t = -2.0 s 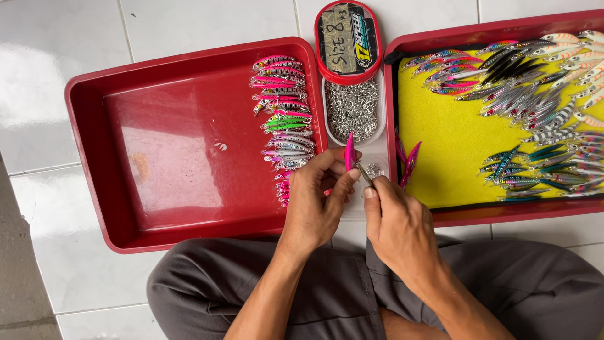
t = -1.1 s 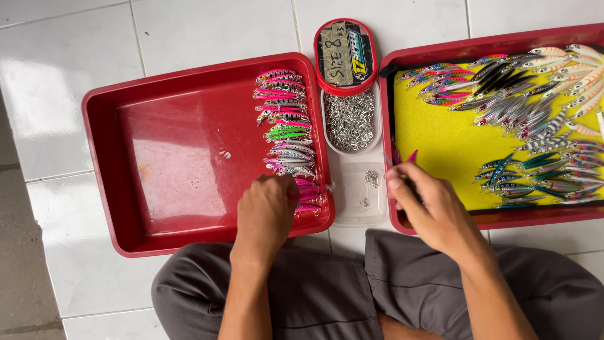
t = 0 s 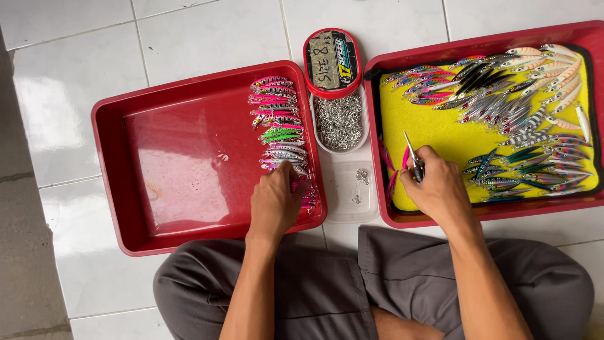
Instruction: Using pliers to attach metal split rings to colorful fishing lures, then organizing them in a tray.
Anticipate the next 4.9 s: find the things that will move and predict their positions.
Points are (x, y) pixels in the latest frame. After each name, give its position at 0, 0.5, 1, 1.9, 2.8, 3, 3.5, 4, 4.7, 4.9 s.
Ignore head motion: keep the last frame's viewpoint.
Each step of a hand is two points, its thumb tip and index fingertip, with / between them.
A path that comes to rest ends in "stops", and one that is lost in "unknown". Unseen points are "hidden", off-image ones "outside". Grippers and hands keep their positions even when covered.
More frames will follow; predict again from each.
metal pliers with black handles: (416, 164) (375, 211) (370, 211) (387, 212) (404, 205) (404, 199) (403, 197) (395, 210) stops
pink fishing lure: (405, 161) (293, 158) (300, 163) (305, 185) (305, 195) (302, 196) (301, 194) (307, 187) (316, 190) (315, 189)
left hand: (304, 188)/(295, 183) (310, 159)/(309, 153) (310, 160)/(313, 175) (340, 190)/(338, 170) (356, 211)/(354, 170) (353, 205)/(354, 180) (350, 195)/(350, 172) (355, 193)/(353, 167) (358, 201)/(346, 162) (358, 200)/(343, 159)
right hand: (406, 170)/(410, 165) (368, 225)/(377, 205) (363, 224)/(374, 205) (375, 241)/(366, 211) (367, 201)/(385, 200) (367, 204)/(382, 201) (365, 205)/(381, 197) (367, 195)/(381, 197) (366, 189)/(376, 201) (358, 195)/(376, 202)

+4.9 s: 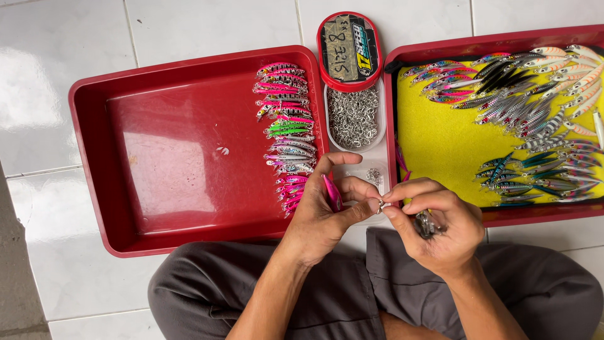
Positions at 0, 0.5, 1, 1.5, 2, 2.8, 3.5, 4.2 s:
metal pliers with black handles: (425, 223) (398, 221) (407, 217) (425, 209) (390, 217) (368, 205) stops
pink fishing lure: (332, 193) (338, 194) (338, 193) (337, 192) (337, 190) (318, 182) stops
small metal hook with split ring: (382, 205) (381, 201) (380, 197) (378, 201) (373, 193) (362, 179) (367, 183) (368, 182)
left hand: (380, 207)/(362, 160) (379, 200)/(358, 165) (376, 196)/(358, 165) (374, 197)/(358, 167) (376, 196)/(354, 158) (357, 180)/(338, 154) (361, 181)/(338, 154) (361, 181)/(340, 152)
right hand: (383, 202)/(404, 212) (384, 207)/(388, 205) (393, 195)/(391, 204) (398, 194)/(410, 198) (390, 189)/(380, 201) (372, 210)/(359, 225) stops

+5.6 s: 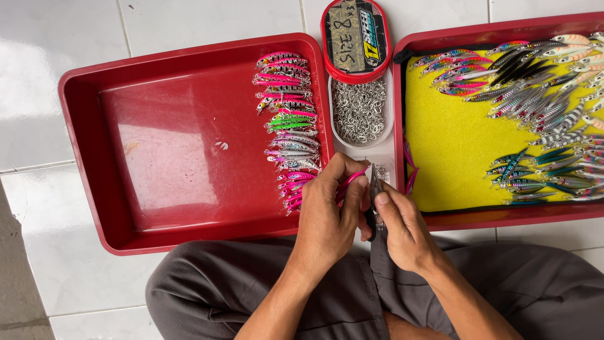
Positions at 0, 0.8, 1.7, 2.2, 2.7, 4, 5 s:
metal pliers with black handles: (375, 194) (375, 186) (383, 197) (376, 199) (376, 180) (459, 171) (392, 190)
pink fishing lure: (349, 180) (353, 177) (352, 177) (350, 172) (351, 175) (321, 164) (324, 167)
left hand: (363, 179)/(374, 177) (363, 175)/(371, 165) (363, 174)/(371, 169) (357, 173)/(358, 163) (358, 177)/(358, 175) (326, 163)/(330, 131) (344, 170)/(332, 139)
right hand: (384, 195)/(370, 215) (377, 186)/(374, 208) (393, 192)/(374, 219) (383, 190)/(360, 214) (380, 187)/(377, 205) (439, 180)/(463, 168) (392, 203)/(410, 185)

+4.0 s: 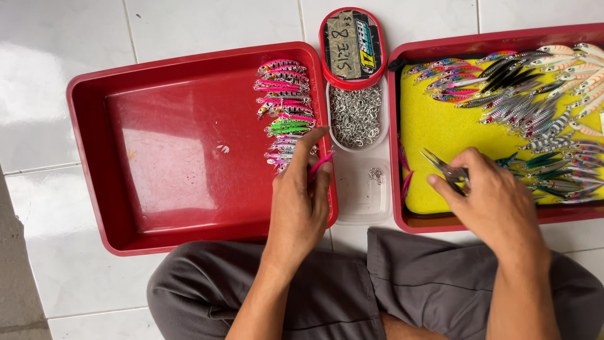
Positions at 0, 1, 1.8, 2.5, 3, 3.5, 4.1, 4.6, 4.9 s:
metal pliers with black handles: (452, 174) (388, 192) (398, 212) (410, 218) (413, 224) (409, 223) (414, 220) (421, 222) (424, 226)
pink fishing lure: (319, 165) (322, 168) (333, 174) (333, 175) (350, 191) (355, 190) (376, 201) hidden hidden
small metal hook with split ring: hidden hidden (365, 195) (361, 203) (374, 215) (371, 212) hidden hidden hidden
left hand: (324, 164)/(328, 134) (341, 171)/(330, 142) (347, 180)/(341, 154) (342, 181)/(341, 157) (373, 205)/(373, 174) (374, 197)/(366, 168) (376, 196)/(380, 181) (374, 202)/(385, 200) (373, 202)/(390, 204)
right hand: (433, 182)/(456, 171) (389, 206)/(406, 187) (381, 218)/(393, 211) (390, 225)/(401, 217) (408, 236)/(420, 227) (402, 232)/(413, 223) (412, 230)/(421, 220) stops

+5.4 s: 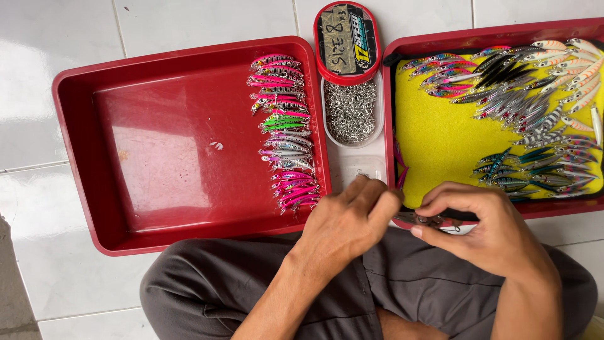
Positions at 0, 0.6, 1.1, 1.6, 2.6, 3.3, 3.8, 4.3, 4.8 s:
metal pliers with black handles: (422, 220) (413, 210) (441, 188) (433, 195) (430, 199) (420, 204) (421, 209) (412, 202) (415, 195)
small metal hook with split ring: hidden hidden (391, 202) (387, 198) (390, 195) (387, 206) (379, 199) (381, 192) (382, 191)
left hand: (371, 194)/(385, 202) (373, 183)/(344, 163) (384, 193)/(351, 162) (383, 187)/(347, 163) (388, 188)/(364, 159) (388, 197)/(365, 163) (377, 185)/(350, 154) stops
right hand: (413, 231)/(422, 223) (409, 220)/(415, 210) (410, 204)/(419, 187) (398, 202)/(413, 192) (397, 194)/(411, 190) (393, 208)/(401, 197) (383, 203)/(402, 203) (380, 197)/(397, 192) (381, 193)/(399, 189)

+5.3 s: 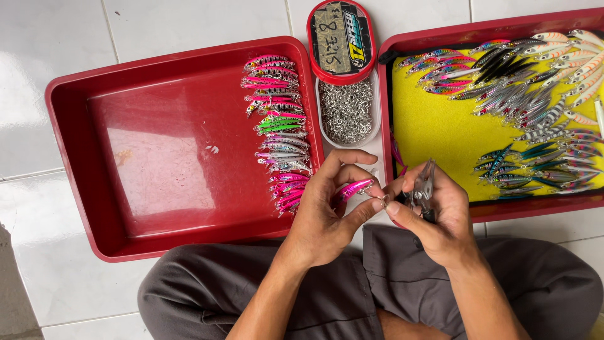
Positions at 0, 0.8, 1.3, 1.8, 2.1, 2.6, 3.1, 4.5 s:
metal pliers with black handles: (423, 194) (432, 197) (425, 197) (372, 210) (376, 213) (371, 205) (372, 209) (380, 197)
pink fishing lure: (354, 189) (356, 192) (356, 194) (335, 181) (338, 182) (333, 180) (338, 179) (354, 164)
small metal hook with split ring: (386, 198) (390, 200) (385, 192) (364, 178) (369, 179) (361, 175) (363, 179) (368, 173)
left hand: (386, 202)/(378, 160) (390, 203)/(373, 156) (383, 192)/(360, 163) (363, 184)/(342, 159) (365, 186)/(346, 160) (359, 181)/(335, 162) (363, 186)/(343, 162) (363, 184)/(362, 173)
right hand: (388, 205)/(404, 193) (396, 208)/(412, 194) (390, 206)/(408, 192) (376, 221)/(359, 232) (380, 219)/(365, 233) (372, 212)/(355, 228) (376, 215)/(358, 227) (384, 189)/(364, 208)

